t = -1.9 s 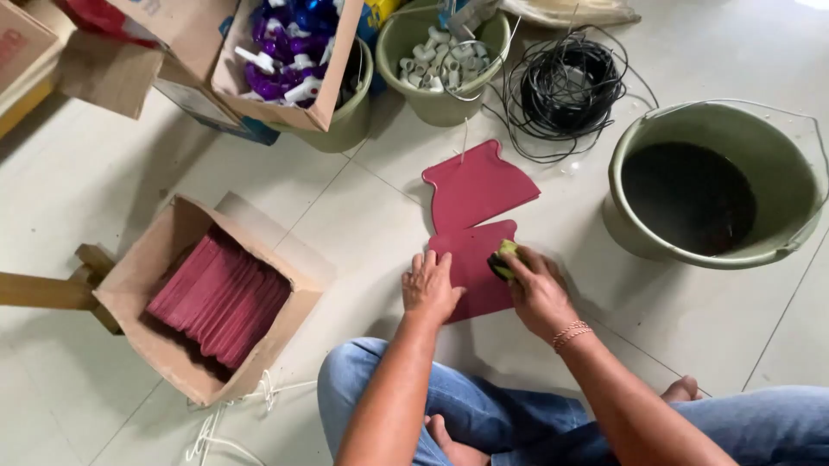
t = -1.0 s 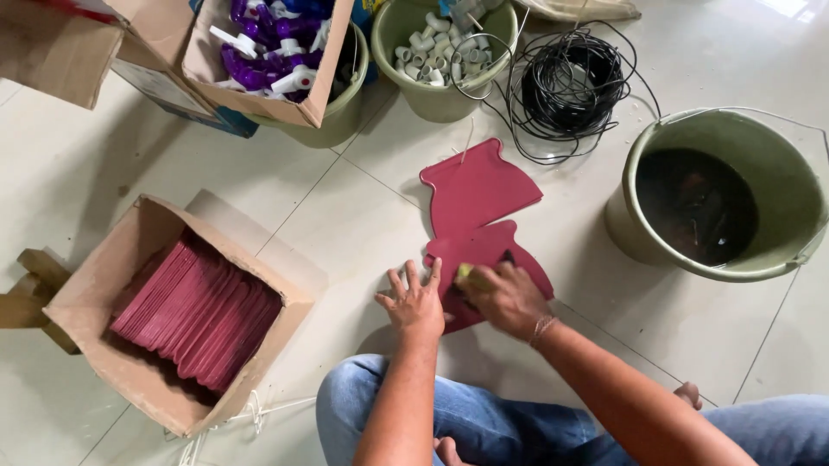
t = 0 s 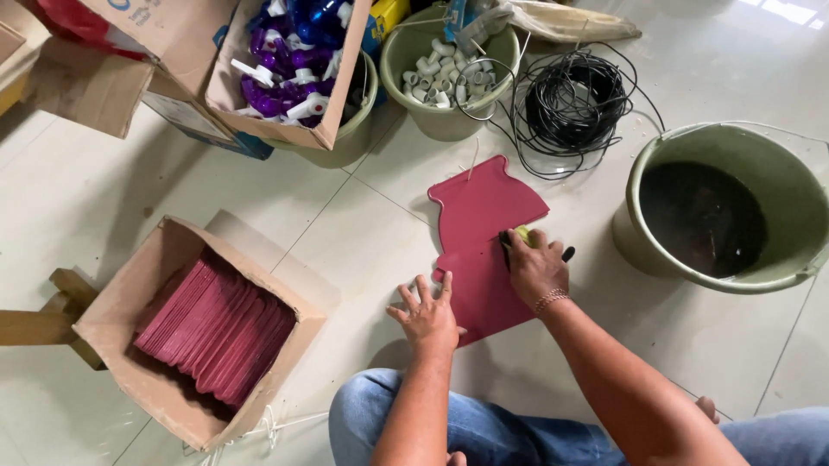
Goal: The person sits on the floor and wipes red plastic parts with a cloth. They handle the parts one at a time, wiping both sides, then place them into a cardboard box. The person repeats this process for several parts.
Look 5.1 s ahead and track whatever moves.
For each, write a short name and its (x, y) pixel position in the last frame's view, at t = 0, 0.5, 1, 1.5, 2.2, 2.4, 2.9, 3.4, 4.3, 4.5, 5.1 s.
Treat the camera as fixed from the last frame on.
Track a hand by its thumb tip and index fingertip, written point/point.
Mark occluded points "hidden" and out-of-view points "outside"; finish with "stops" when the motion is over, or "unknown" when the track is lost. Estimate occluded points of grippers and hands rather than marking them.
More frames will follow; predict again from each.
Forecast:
yellow-green cloth with black trim: (521, 242) (518, 251) (504, 260) (476, 297) (477, 252) (481, 289) (480, 288) (478, 286) (468, 259) (481, 297) (478, 286)
left hand: (462, 332)/(449, 275) (462, 332)/(449, 274) (460, 331)/(447, 275) (448, 314)/(448, 274) (437, 320)/(445, 277) (438, 318)/(445, 279) (439, 316)/(443, 280) (439, 321)/(444, 281) (439, 321)/(443, 293) (439, 317)/(444, 282) (439, 318)/(444, 282)
right hand: (513, 255)/(510, 234) (510, 266)/(505, 244) (496, 279)/(482, 255) (468, 326)/(453, 307) (473, 274)/(458, 250) (487, 321)/(462, 294) (485, 317)/(462, 293) (479, 315)/(458, 291) (471, 284)/(450, 259) (489, 330)/(464, 305) (484, 315)/(459, 290)

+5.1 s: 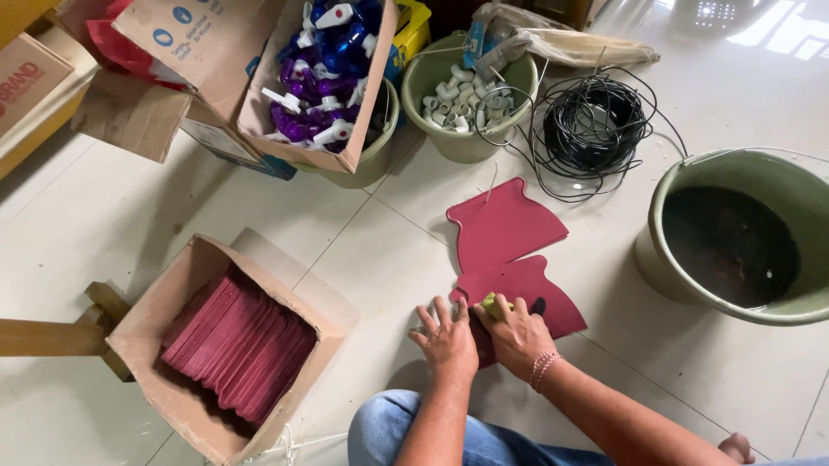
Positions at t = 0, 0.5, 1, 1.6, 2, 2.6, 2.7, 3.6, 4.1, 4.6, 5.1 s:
yellow-green cloth with black trim: (497, 307) (501, 313) (506, 312) (542, 275) (546, 265) (517, 324) (554, 305) (594, 306) (546, 344) (572, 375) (612, 341)
red plastic scraper: (516, 308) (517, 308) (517, 305) (511, 312) (512, 312) (516, 308) (514, 312) (532, 336) (539, 338) (539, 334) (530, 334)
red plastic scraper: hidden hidden hidden hidden hidden hidden hidden hidden (575, 397) (582, 377) (582, 401)
left hand: (458, 339)/(463, 303) (458, 341)/(463, 302) (461, 336)/(463, 299) (478, 347)/(462, 299) (485, 350)/(462, 298) (480, 344)/(463, 299) (489, 355)/(465, 301) (498, 331)/(484, 335) (496, 363)/(502, 314) (499, 361)/(494, 309) (497, 344)/(474, 330)
right hand: (503, 337)/(478, 311) (510, 346)/(483, 320) (506, 338)/(487, 312) (509, 290)/(507, 260) (526, 280)/(526, 254) (508, 354)/(486, 331) (537, 327)/(520, 303) (575, 300)/(585, 272) (534, 381)/(509, 370) (571, 424)/(540, 431) (610, 336)/(580, 328)

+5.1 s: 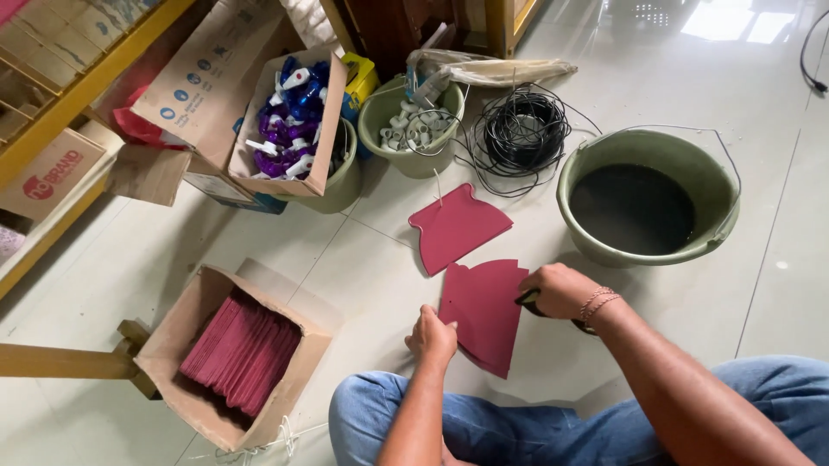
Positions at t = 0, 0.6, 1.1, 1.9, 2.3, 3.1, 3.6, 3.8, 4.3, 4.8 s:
yellow-green cloth with black trim: (541, 302) (554, 271) (524, 282) (498, 313) (513, 319) (512, 325) (524, 308) (538, 308) (547, 311) (533, 323)
red plastic scraper: (483, 311) (478, 307) (471, 295) stops
red plastic scraper: (492, 334) (492, 334) (492, 334) (474, 330) (474, 336) (476, 342) stops
left hand: (455, 323)/(435, 314) (443, 305)/(428, 300) (466, 338)/(473, 325) (455, 345)/(434, 305) stops
right hand: (538, 296)/(517, 295) (552, 258)/(530, 249) (516, 283)/(504, 254) (496, 341)/(462, 324) (506, 346)/(483, 325) (507, 352)/(477, 328) (515, 327)/(491, 306) (521, 331)/(502, 303) (523, 330)/(508, 302) (511, 345)/(495, 322)

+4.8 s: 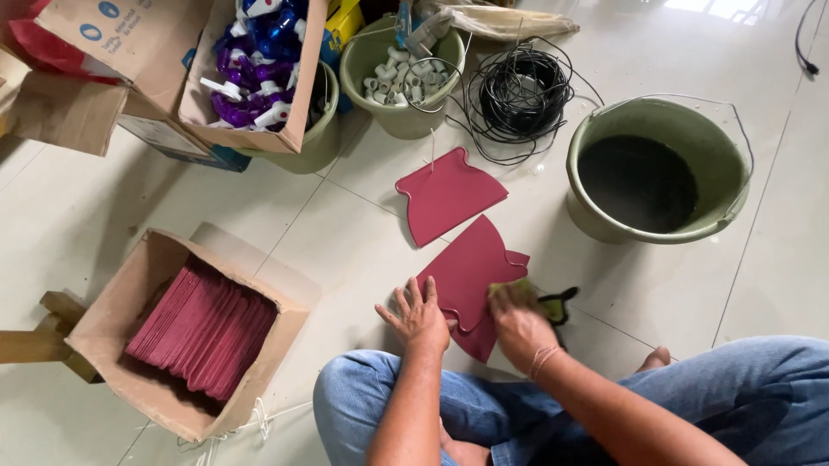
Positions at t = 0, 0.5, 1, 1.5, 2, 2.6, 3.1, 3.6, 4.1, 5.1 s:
yellow-green cloth with black trim: (528, 299) (523, 292) (495, 295) (490, 294) (531, 271) (493, 318) (496, 304) (495, 285) (498, 285) (483, 261)
red plastic scraper: (465, 271) (463, 269) (467, 267) (469, 265) (467, 269) (471, 268) (471, 266) (472, 263) (477, 268) (480, 307)
left hand: (454, 321)/(429, 278) (454, 321)/(429, 278) (448, 317)/(430, 278) (439, 317)/(431, 278) (457, 300)/(431, 278) (454, 305)/(431, 277) (453, 303)/(432, 277) (447, 307)/(432, 278) (465, 306)/(441, 274) (467, 331)/(433, 285)
right hand: (505, 321)/(489, 297) (498, 321)/(479, 293) (479, 330)/(452, 308) (481, 329)/(453, 312) (516, 293)/(494, 271) (487, 342)/(469, 329) (482, 330)/(464, 313) (468, 323)/(456, 293) (504, 299)/(479, 284) (480, 280)/(460, 253)

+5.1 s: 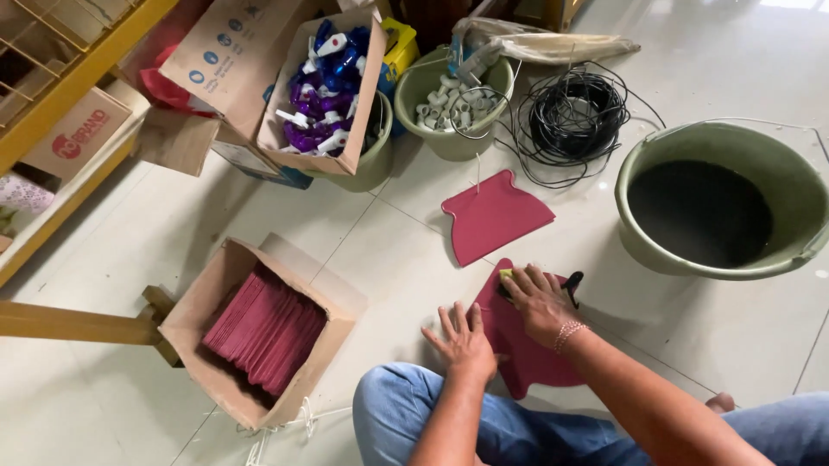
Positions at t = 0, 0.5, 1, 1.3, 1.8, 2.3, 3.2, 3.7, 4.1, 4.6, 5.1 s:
yellow-green cloth with black trim: (528, 283) (532, 288) (535, 279) (563, 353) (554, 348) (569, 351) (597, 329) stops
red plastic scraper: (521, 330) (519, 330) (524, 332) (522, 325) (520, 321) (517, 321) (503, 281) (510, 186) (508, 178) stops
red plastic scraper: hidden hidden hidden (548, 301) (551, 300) (550, 298) (508, 330) (508, 330) (513, 309) stops
left hand: (506, 354)/(474, 304) (486, 367)/(475, 307) (479, 365)/(474, 308) (509, 364)/(474, 303) (507, 362)/(477, 302) (493, 355)/(474, 302) (467, 246)/(453, 226) (461, 282)/(450, 274) (501, 321)/(472, 287) stops
right hand: (522, 303)/(503, 274) (513, 309)/(500, 285) (528, 300)/(507, 273) (568, 379)/(525, 362) (545, 371)/(511, 352) (570, 368)/(537, 371) (539, 297)/(549, 306) (518, 200)/(532, 210) (512, 189)/(520, 200) stops

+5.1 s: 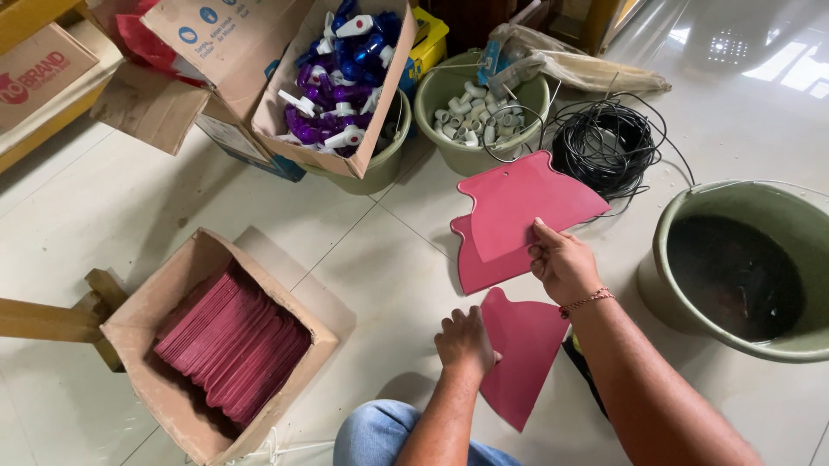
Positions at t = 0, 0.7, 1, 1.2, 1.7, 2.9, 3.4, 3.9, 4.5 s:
yellow-green cloth with black trim: (580, 360) (580, 360) (596, 362) (595, 360) (533, 302) (537, 294) (542, 295) (531, 329) (567, 322)
red plastic scraper: (528, 207) (506, 244) stops
left hand: (496, 360)/(476, 320) (486, 350)/(474, 319) (508, 354)/(490, 317) (499, 372)/(473, 326) (497, 384)/(468, 326) (491, 381)/(467, 321) (469, 385)/(467, 322) (463, 387)/(466, 321) (500, 379)/(467, 322)
right hand: (534, 219)/(547, 233) (525, 285)/(537, 295) (570, 381)/(581, 334) (597, 338)/(582, 317) (515, 318)/(512, 292) (531, 308)/(515, 282) (523, 317)/(509, 278) (490, 368)/(492, 317) (569, 349)/(544, 310)

